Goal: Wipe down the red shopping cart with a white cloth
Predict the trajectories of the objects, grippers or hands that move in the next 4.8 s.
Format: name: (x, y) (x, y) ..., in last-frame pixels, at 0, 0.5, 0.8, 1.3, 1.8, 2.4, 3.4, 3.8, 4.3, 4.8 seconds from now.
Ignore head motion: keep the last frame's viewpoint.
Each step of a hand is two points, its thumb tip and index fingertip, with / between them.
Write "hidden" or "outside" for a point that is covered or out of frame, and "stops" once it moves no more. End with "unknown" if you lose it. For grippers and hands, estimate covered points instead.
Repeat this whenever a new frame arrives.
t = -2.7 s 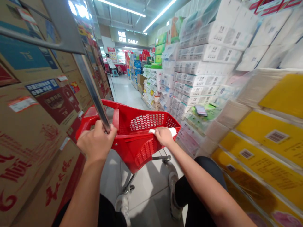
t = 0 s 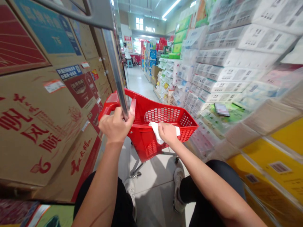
red shopping cart: (151, 127) (153, 125) (153, 124) (153, 127) (152, 127) (155, 125) (157, 125) (153, 126) (154, 126) (158, 128)
white cloth: (162, 132) (164, 130) (156, 130) (185, 131) (169, 132) (152, 130) (148, 129) (182, 132) (178, 131) (173, 132)
left hand: (127, 115)/(122, 117) (131, 115)/(127, 117) (132, 114)/(128, 115) (132, 114)/(128, 115) (131, 113)/(127, 114) (134, 114)/(130, 114) (129, 112)/(126, 111) (126, 113)/(122, 110) (126, 109)/(122, 110) (128, 109)/(122, 110)
right hand: (159, 125)/(160, 130) (159, 123)/(159, 129) (153, 125)/(154, 128) (179, 124)/(179, 129) (167, 125)/(167, 129) (152, 124)/(150, 126) (139, 122)/(141, 124) (177, 126)/(178, 129) (171, 124)/(171, 128) (169, 128)/(170, 130)

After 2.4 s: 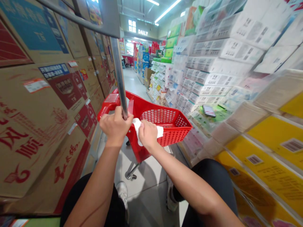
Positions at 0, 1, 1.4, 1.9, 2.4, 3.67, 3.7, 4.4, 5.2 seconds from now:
red shopping cart: (148, 126) (150, 125) (146, 127) (147, 127) (151, 129) (152, 127) (153, 127) (154, 130) (149, 126)
white cloth: (144, 131) (141, 130) (173, 132) (170, 131) (166, 133) (183, 133) (182, 133) (173, 136) (153, 131)
left hand: (126, 115)/(122, 115) (122, 113)/(118, 113) (119, 114)/(115, 111) (119, 110)/(114, 111) (120, 111)/(114, 111) (122, 109)/(116, 111) (122, 109)/(116, 111) (121, 112)/(117, 113) (116, 111)/(111, 111)
right hand: (144, 124)/(143, 127) (132, 123)/(133, 125) (169, 127)/(170, 130) (164, 124)/(163, 129) (161, 128)/(162, 130) (179, 127)/(180, 131) (179, 127)/(180, 132) (169, 134)/(171, 135) (151, 131)/(149, 127)

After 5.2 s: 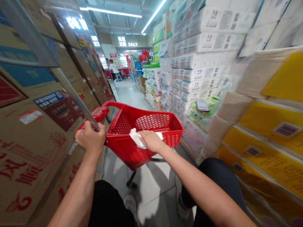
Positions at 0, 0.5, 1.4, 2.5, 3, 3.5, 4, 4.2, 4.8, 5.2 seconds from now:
red shopping cart: (138, 134) (137, 134) (138, 134) (135, 135) (136, 134) (136, 133) (135, 131) (137, 129) (121, 129) (120, 131)
white cloth: (143, 138) (165, 135) (155, 137) (151, 138) (175, 134) (144, 137) (172, 134) (169, 133) (136, 150) (140, 157)
left hand: (101, 126)/(97, 127) (100, 125)/(97, 126) (101, 124)/(97, 125) (100, 125)/(96, 125) (101, 123)/(98, 124) (99, 122)/(95, 123) (100, 119)/(94, 118) (104, 119)/(88, 113) (128, 138)/(131, 141) (129, 144)/(118, 133)
right hand: (140, 138)/(139, 135) (163, 135)/(159, 133) (152, 137)/(150, 135) (147, 138)/(145, 137) (172, 135)/(171, 135) (138, 137)/(138, 135) (169, 134)/(169, 134) (165, 133)/(166, 133) (136, 152)/(140, 148) (138, 161)/(144, 155)

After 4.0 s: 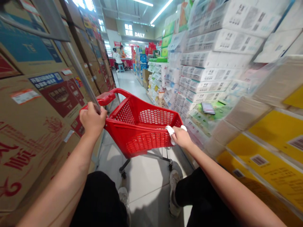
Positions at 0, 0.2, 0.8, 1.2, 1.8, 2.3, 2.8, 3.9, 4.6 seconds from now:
red shopping cart: (140, 126) (141, 124) (126, 122) (124, 124) (131, 127) (127, 134) stops
white cloth: (175, 133) (172, 131) (137, 146) (141, 153) (138, 151) (142, 147) (145, 147) (150, 145) (143, 148)
left hand: (103, 108)/(96, 107) (107, 109)/(91, 100) (130, 132)/(133, 136) (130, 139)/(120, 125) (126, 137)/(128, 130) (129, 140)/(132, 134) (130, 132)/(133, 134) (136, 140)/(138, 139) (143, 136)/(147, 133)
right hand: (172, 133)/(172, 133) (168, 132)/(169, 131) (138, 148)/(142, 144) (139, 157)/(146, 152) (139, 151)/(138, 146) (142, 141)/(141, 130) (147, 138)/(148, 133) (164, 126)/(165, 127) (142, 136)/(144, 138)

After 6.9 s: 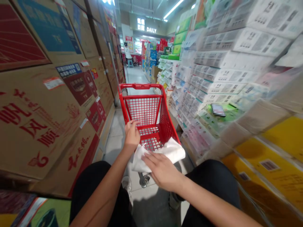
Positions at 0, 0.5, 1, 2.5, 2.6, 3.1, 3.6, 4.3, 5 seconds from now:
red shopping cart: (147, 125) (148, 123) (147, 123) (151, 125) (152, 125) (155, 122) (160, 124) (165, 125) (167, 126)
white cloth: (159, 156) (162, 149) (158, 150) (158, 136) (153, 137) (155, 127) (160, 130) (165, 130) (154, 133)
left hand: (136, 129)/(141, 123) (135, 128)/(138, 120) (136, 126)/(136, 118) (132, 119)/(133, 115) (137, 121)/(136, 118) (135, 127)/(133, 127) (127, 129)/(132, 130) (134, 129)/(136, 131) (137, 129)/(133, 135)
right hand: (151, 171)/(143, 155) (156, 160)/(156, 155) (141, 160)/(146, 156) (156, 141)/(158, 141) (148, 140)/(152, 140) (150, 128)/(152, 129) (151, 130)/(154, 133) (157, 133)/(162, 131) (157, 141)/(157, 128)

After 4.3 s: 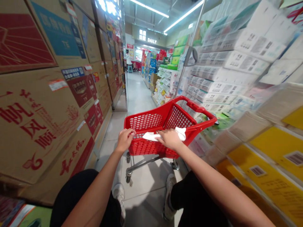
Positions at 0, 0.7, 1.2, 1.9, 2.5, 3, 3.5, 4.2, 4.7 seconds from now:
white cloth: (163, 135) (153, 138) (159, 137) (156, 147) (177, 134) (152, 141) (184, 131) (175, 137) (153, 143)
left hand: (133, 133)/(136, 135) (137, 134)/(133, 139) (144, 122)/(143, 125) (133, 137)/(136, 135) (131, 135)/(133, 140) (135, 135)/(136, 138) (135, 134)/(135, 138) (133, 137)/(134, 139) (133, 137)/(134, 140)
right hand: (156, 138)/(161, 136) (155, 146)/(156, 133) (173, 142)/(169, 139) (147, 140)/(150, 141) (170, 128)/(173, 131) (143, 136)/(145, 138) (172, 125)/(173, 129) (169, 129)/(171, 132) (142, 139)/(145, 140)

